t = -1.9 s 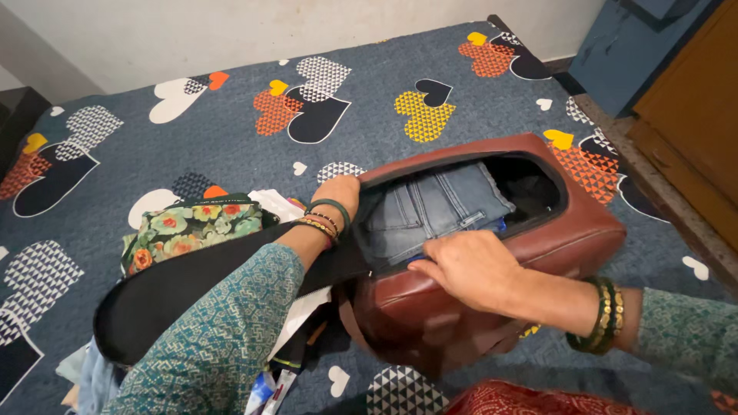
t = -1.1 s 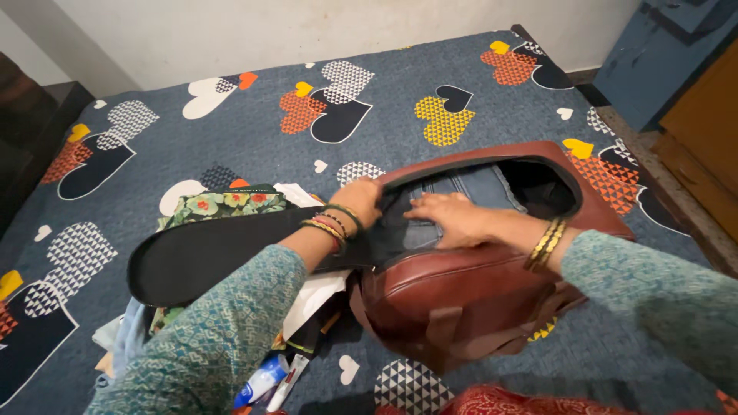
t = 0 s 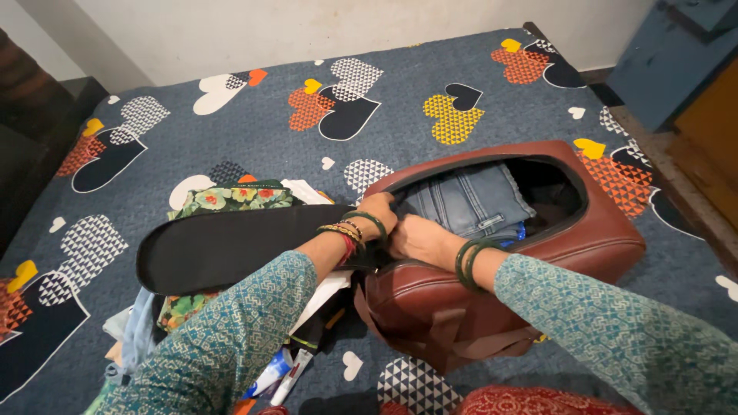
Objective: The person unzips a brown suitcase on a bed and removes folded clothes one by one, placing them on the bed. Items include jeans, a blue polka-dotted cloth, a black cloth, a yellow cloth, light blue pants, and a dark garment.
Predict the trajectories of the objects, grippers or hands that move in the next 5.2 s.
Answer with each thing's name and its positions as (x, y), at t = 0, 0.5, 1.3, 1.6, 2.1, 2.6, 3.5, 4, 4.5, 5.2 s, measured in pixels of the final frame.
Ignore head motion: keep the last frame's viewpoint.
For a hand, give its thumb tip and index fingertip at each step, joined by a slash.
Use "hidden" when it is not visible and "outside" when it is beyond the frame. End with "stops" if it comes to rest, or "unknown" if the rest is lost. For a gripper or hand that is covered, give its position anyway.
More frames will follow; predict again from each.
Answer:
folded jeans: (464, 207) (468, 202) (472, 203) (477, 201) (457, 179) (432, 155) (404, 170) (415, 153) (459, 167) (527, 165)
left hand: (390, 211)/(391, 198) (384, 181)/(387, 199) (393, 221)/(398, 203) (411, 188)/(410, 180) (398, 194)/(393, 163) (412, 173)/(419, 190) (352, 157)/(386, 143) (339, 131)/(378, 120) (391, 162)/(396, 148) (456, 152)/(457, 136)
right hand: (397, 247)/(396, 245) (402, 205)/(417, 211) (436, 205)/(438, 213) (431, 234)/(431, 193) (450, 179)/(443, 172) (440, 155)/(432, 145) (476, 108)/(454, 130) (482, 121)/(468, 135) (522, 134)/(515, 141) (598, 145)/(581, 151)

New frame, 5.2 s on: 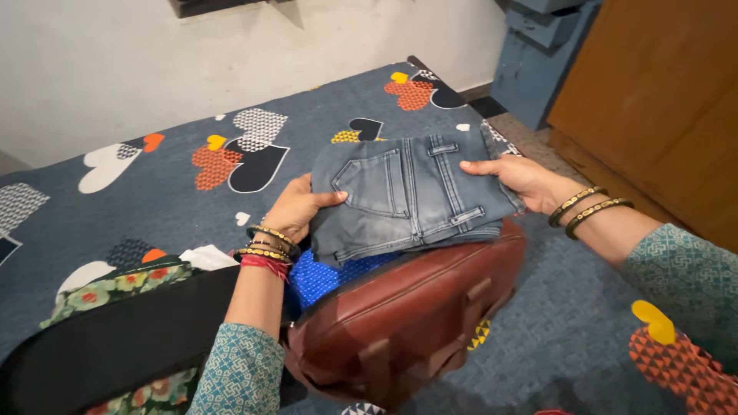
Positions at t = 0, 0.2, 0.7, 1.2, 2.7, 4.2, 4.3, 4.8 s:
folded jeans: (409, 196) (431, 192) (493, 172) (589, 178) (594, 251) hidden hidden hidden
blue polka-dotted cloth: (329, 274) (329, 274) (329, 274) (329, 274) (329, 274) (356, 243) (349, 243) (344, 240)
left hand: (344, 196)/(344, 180) (364, 190)/(363, 173) (432, 167)/(429, 143) (534, 158)/(513, 137) (586, 279)/(584, 269) (345, 255)/(324, 228) (346, 273)/(320, 253) (355, 281)/(319, 238)
right hand: (463, 166)/(454, 172) (485, 165)/(474, 174) (558, 153)/(543, 158) (659, 174)/(644, 176) (601, 298)/(592, 269) (384, 230)/(389, 198) (386, 232)/(395, 201) (381, 237)/(402, 213)

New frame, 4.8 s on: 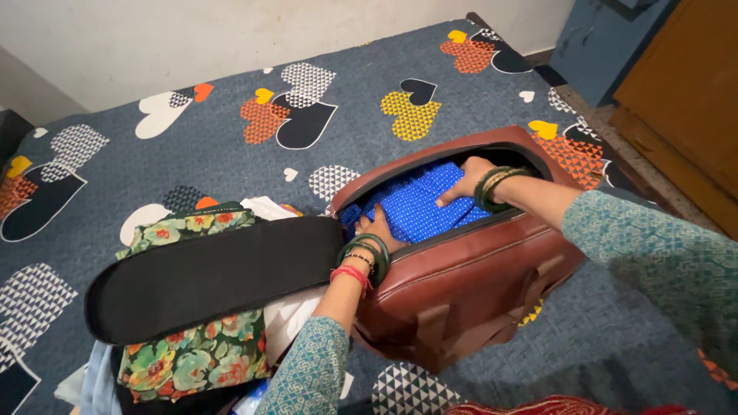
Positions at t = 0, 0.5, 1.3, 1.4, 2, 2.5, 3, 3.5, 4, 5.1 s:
blue polka-dotted cloth: (421, 203) (420, 192) (367, 134) (383, 133) (425, 135) (417, 96) (493, 62) (599, 86) (727, 135) (673, 231)
left hand: (410, 248)/(374, 202) (444, 231)/(397, 175) (369, 145)/(356, 138) (387, 150)/(359, 127) (435, 169)/(409, 115) (349, 138)/(382, 124) (396, 125)/(430, 108) (486, 118)/(483, 107) (617, 116)/(587, 86) (647, 243)/(670, 227)
right hand: (444, 206)/(466, 183) (415, 186)/(418, 183) (402, 113)/(407, 140) (413, 93)/(392, 136) (438, 105)/(431, 112) (447, 45)/(422, 55) outside (714, 10)/(660, 19) outside (715, 279)/(686, 250)

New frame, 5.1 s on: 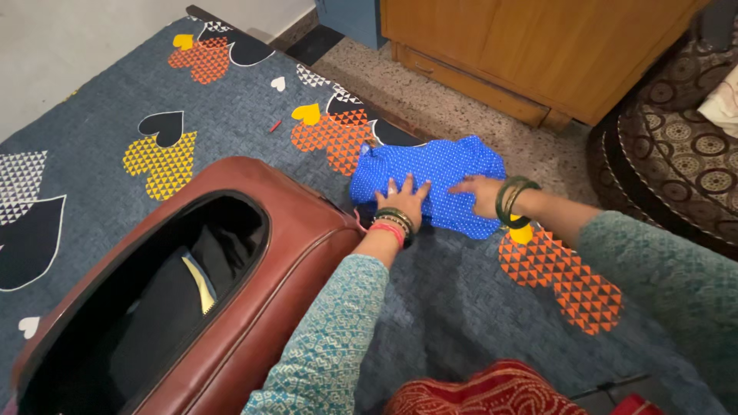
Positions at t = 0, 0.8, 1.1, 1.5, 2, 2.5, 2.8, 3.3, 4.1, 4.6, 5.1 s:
blue polka-dotted cloth: (432, 182) (385, 224) stops
folded black cloth: (144, 329) (144, 329) (144, 329) (144, 329) (161, 323) (138, 331) (123, 328) (72, 335) outside outside outside
left hand: (417, 205)/(429, 180) (363, 165)/(358, 144) (237, 204)/(230, 185) (130, 304)/(131, 284) (162, 329)/(149, 306) (181, 335)/(148, 320) (187, 337)/(140, 321) (66, 323)/(97, 299) outside/(6, 305) outside outside
right hand: (477, 208)/(451, 191) (380, 164)/(378, 164) (247, 200)/(251, 203) (178, 273)/(170, 262) (187, 284)/(193, 273) (158, 301)/(184, 291) (167, 329)/(186, 312) (56, 318)/(76, 306) outside (41, 190)/(66, 184) outside/(30, 186)

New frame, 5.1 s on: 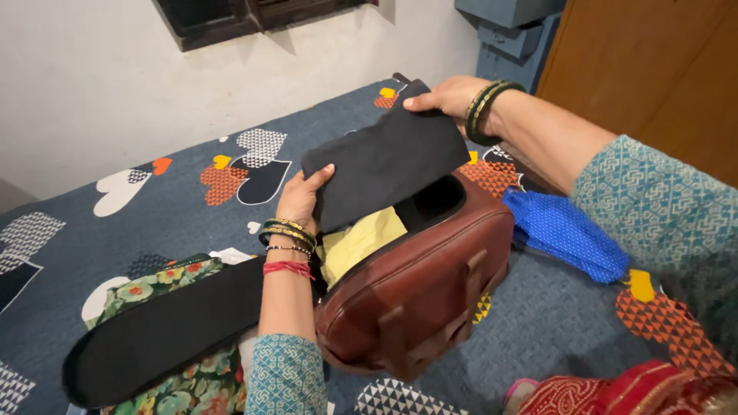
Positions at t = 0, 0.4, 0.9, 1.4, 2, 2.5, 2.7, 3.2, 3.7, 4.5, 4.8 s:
folded black cloth: (386, 159) (382, 169) (388, 193) (421, 178) (474, 166) (536, 169) (563, 183) (593, 212) (585, 215) stops
left hand: (330, 166)/(332, 163) (328, 175)/(330, 171) (339, 197)/(338, 190) (363, 178)/(362, 172) (418, 161)/(415, 158) (484, 159)/(476, 153) (515, 168)/(504, 158) (554, 185)/(539, 166) (575, 241)/(584, 226) (568, 214)/(571, 192) (539, 204)/(541, 177)
right hand: (411, 104)/(413, 116) (410, 129)/(423, 135) (416, 169)/(420, 174) (450, 150)/(446, 153) (510, 140)/(498, 139) (579, 153)/(567, 151) (605, 170)/(598, 172) (637, 210)/(639, 210) (597, 253)/(593, 234) (574, 208)/(573, 203) (546, 196)/(547, 191)

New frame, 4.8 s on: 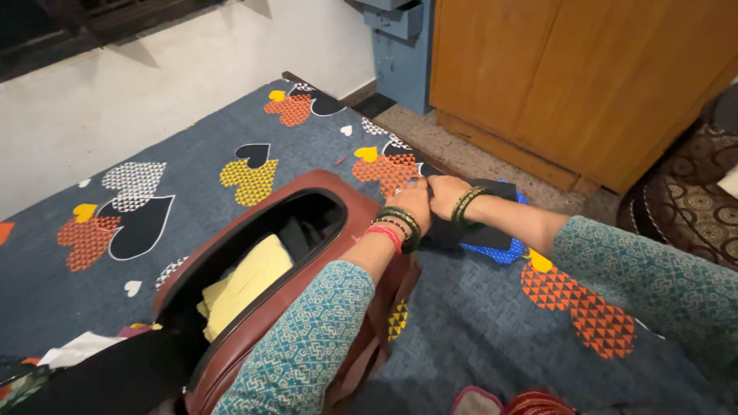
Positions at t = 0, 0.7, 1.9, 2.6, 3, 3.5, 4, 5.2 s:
left hand: (422, 208)/(420, 178) (338, 228)/(329, 208) (254, 289)/(246, 272) (263, 291)/(257, 270) (266, 293)/(262, 272) (269, 294)/(261, 270) (271, 294)/(255, 272) (198, 275)/(226, 269)
right hand: (429, 196)/(432, 189) (342, 214)/(339, 211) (285, 274)/(302, 258) (264, 277)/(288, 266) (269, 285)/(296, 265) (268, 277)/(285, 270) (262, 276)/(273, 272) (222, 263)/(215, 262)

